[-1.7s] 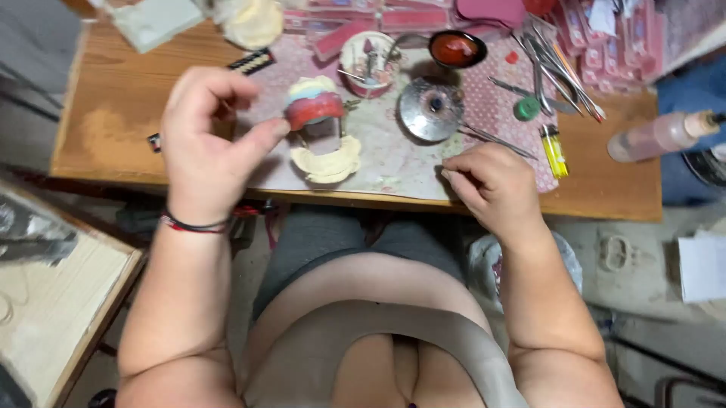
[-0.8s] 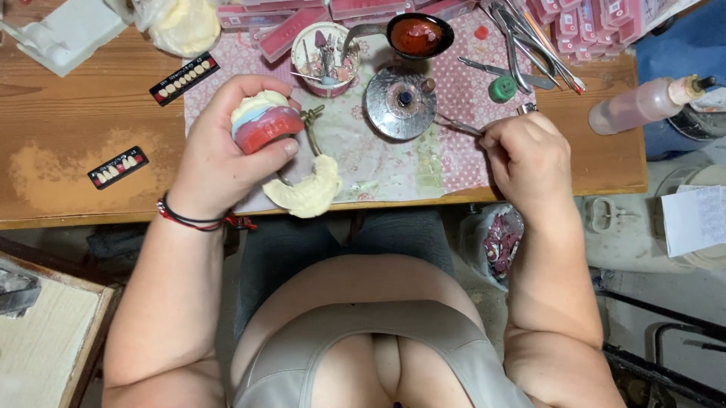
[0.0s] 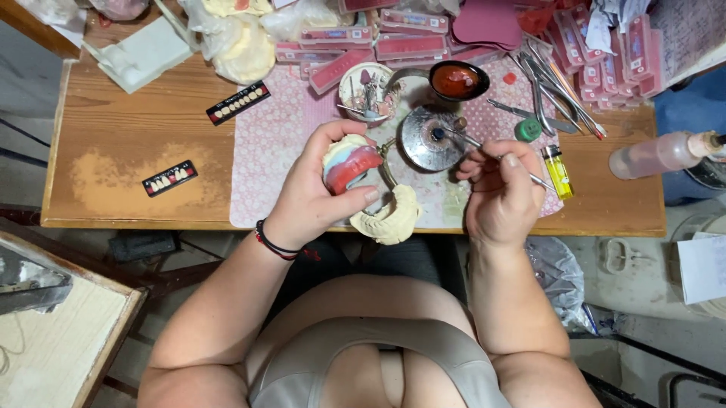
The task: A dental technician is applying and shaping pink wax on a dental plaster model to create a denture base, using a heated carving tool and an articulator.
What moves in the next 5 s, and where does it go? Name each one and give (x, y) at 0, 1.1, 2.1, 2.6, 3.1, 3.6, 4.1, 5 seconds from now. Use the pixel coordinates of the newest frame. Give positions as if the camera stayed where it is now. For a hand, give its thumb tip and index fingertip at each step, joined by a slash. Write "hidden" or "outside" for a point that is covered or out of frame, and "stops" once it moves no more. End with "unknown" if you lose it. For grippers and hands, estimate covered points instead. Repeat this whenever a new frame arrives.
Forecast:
slim metal wax carving tool: (497, 156) (494, 164) (514, 132) (508, 140) (400, 223) (390, 229) (406, 216) (495, 162)
left hand: (376, 194)/(358, 128) (376, 200)/(364, 142) (370, 198)/(360, 142) stops
right hand: (510, 156)/(491, 149) (501, 167)/(491, 156) (527, 129)/(518, 123) (522, 137)/(510, 130) (412, 238)/(403, 224) (394, 248)/(387, 228) (422, 233)/(409, 219) (512, 158)/(497, 157)

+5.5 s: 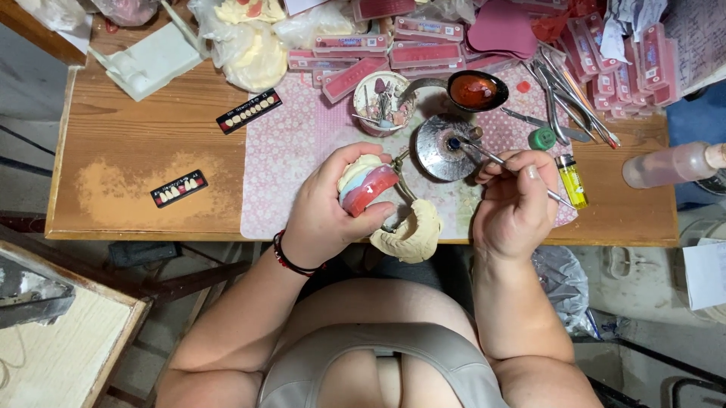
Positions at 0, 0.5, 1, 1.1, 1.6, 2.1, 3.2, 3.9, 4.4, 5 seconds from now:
slim metal wax carving tool: (514, 172) (513, 183) (413, 245) (413, 244) (417, 242) (416, 241) (416, 241) (547, 144) (568, 148) (517, 175)
left hand: (393, 206)/(374, 146) (396, 208)/(377, 148) (386, 206)/(375, 145) (386, 207)/(375, 144) (385, 208)/(374, 146) (386, 205)/(374, 144) (383, 207)/(375, 145) (392, 204)/(375, 146) (384, 199)/(376, 147) (370, 193)/(393, 147)
right hand: (530, 168)/(515, 168) (525, 179)/(510, 174) (419, 262)/(401, 235) (419, 262)/(399, 236) (420, 260)/(400, 232) (418, 257)/(398, 232) (418, 254)/(401, 228) (549, 141)/(545, 131) (567, 147)/(559, 134) (514, 175)/(510, 173)

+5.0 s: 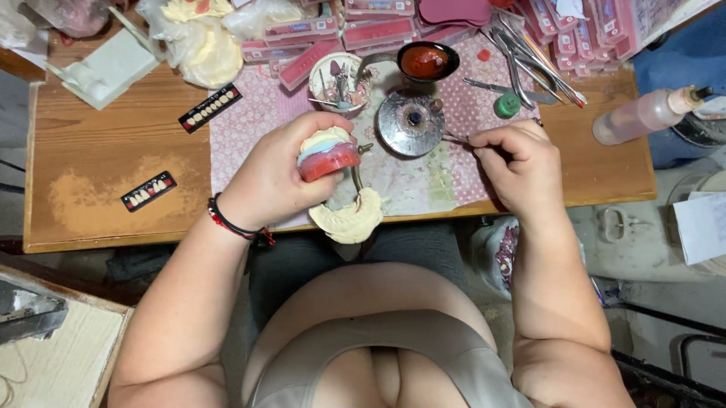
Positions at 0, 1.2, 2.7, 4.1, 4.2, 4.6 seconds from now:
articulator with plaster dental casts and pink wax rim: (338, 181) (337, 189) (335, 202) stops
slim metal wax carving tool: (482, 144) (465, 147) stops
small white artificial tooth: hidden (389, 182) hidden (343, 198) stops
left hand: (331, 176)/(348, 127) (334, 187)/(348, 130) (342, 192)/(355, 150) stops
right hand: (480, 145)/(475, 143) (389, 192)/(390, 185) (345, 206)/(351, 210) (342, 204)/(346, 203) (342, 204)/(349, 204) (340, 201)/(351, 199)

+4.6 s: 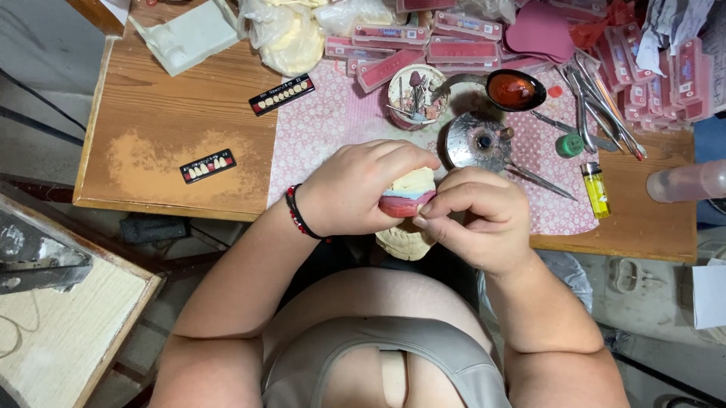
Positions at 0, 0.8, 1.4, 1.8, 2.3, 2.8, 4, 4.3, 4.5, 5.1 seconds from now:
small white artificial tooth: (420, 210) (416, 213) (419, 213) (417, 212) (416, 210) (414, 209) (413, 208) (414, 205) (415, 199) (415, 227)
left hand: (403, 205)/(438, 163) (404, 209)/(439, 166) (407, 210)/(438, 170) (407, 210)/(437, 170) (404, 208)/(436, 169) (398, 206)/(434, 163) (400, 205)/(436, 164) (400, 206)/(435, 153) (420, 223)/(434, 156) (410, 218)/(424, 178)
right hand: (414, 215)/(426, 215) (415, 217)/(427, 215) (416, 218)/(422, 225) (417, 219)/(420, 227) (414, 220)/(419, 226) (415, 210)/(420, 207) (412, 211)/(422, 212) (417, 208)/(430, 204) (427, 220)/(434, 184) (398, 246)/(420, 190)

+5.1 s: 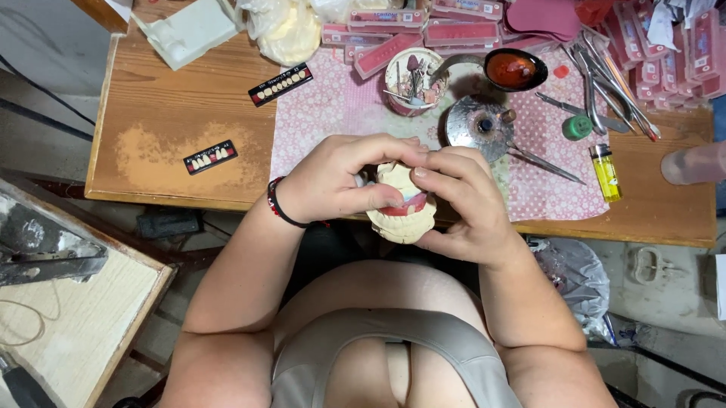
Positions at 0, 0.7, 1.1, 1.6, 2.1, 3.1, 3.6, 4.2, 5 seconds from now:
articulator with plaster dental casts and pink wax rim: (402, 204) (402, 208) (400, 208) (401, 203) (404, 199) (395, 171) stops
small white artificial tooth: (411, 210) (412, 211) (411, 211) (411, 206) (415, 202) (405, 138) hidden hidden hidden
left hand: (404, 200)/(419, 160) (423, 228)/(414, 164) (421, 224)/(413, 165) (425, 226)/(414, 163) (404, 208)/(424, 156) (391, 155)/(405, 105) (397, 162)/(406, 104) (403, 163)/(407, 107) (399, 162)/(393, 97)
right hand: (395, 230)/(415, 172) (408, 242)/(428, 200) (412, 237)/(422, 211) (413, 231)/(425, 213) (421, 226)/(427, 212) (421, 151)/(416, 136) (417, 137)/(406, 122) (421, 128)/(417, 123) (599, 113)/(594, 102)

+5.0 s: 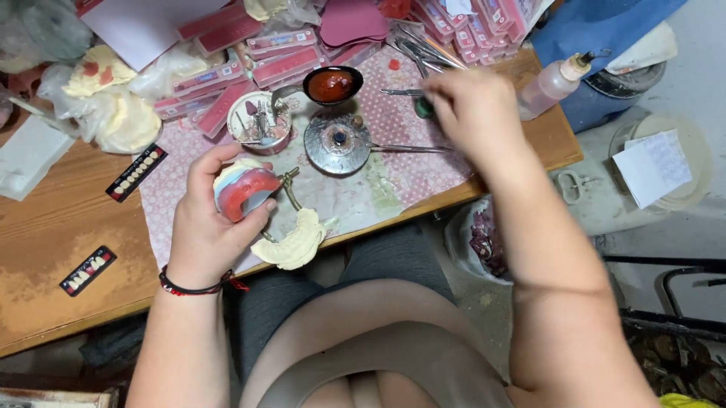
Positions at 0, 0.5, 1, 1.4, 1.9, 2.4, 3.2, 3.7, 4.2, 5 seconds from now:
articulator with plaster dental casts and pink wax rim: (270, 213) (265, 219) (262, 218) (258, 218) (248, 250) (235, 264) (230, 266) (232, 266) (231, 265) (236, 258)
flat metal scalpel knife: (415, 93) (415, 93) (418, 93) (420, 78) (370, 129) (322, 159) (256, 200) (267, 199) (272, 208) (277, 207)
left hand: (268, 205)/(231, 150) (263, 206)/(224, 158) (257, 206)/(221, 155) (254, 206)/(218, 152) (247, 235)/(236, 168) (244, 253)/(279, 200) (242, 256)/(265, 212) (241, 256)/(274, 208) (241, 253)/(279, 202) (244, 242)/(274, 195)
right hand: (430, 92)/(423, 84) (434, 95)/(419, 89) (425, 96)/(433, 87) (422, 63)/(426, 59) (388, 130)/(371, 119) (294, 240)/(319, 171) (277, 239)/(313, 179) (289, 234)/(318, 180) (284, 231)/(321, 191) (280, 227)/(321, 201)

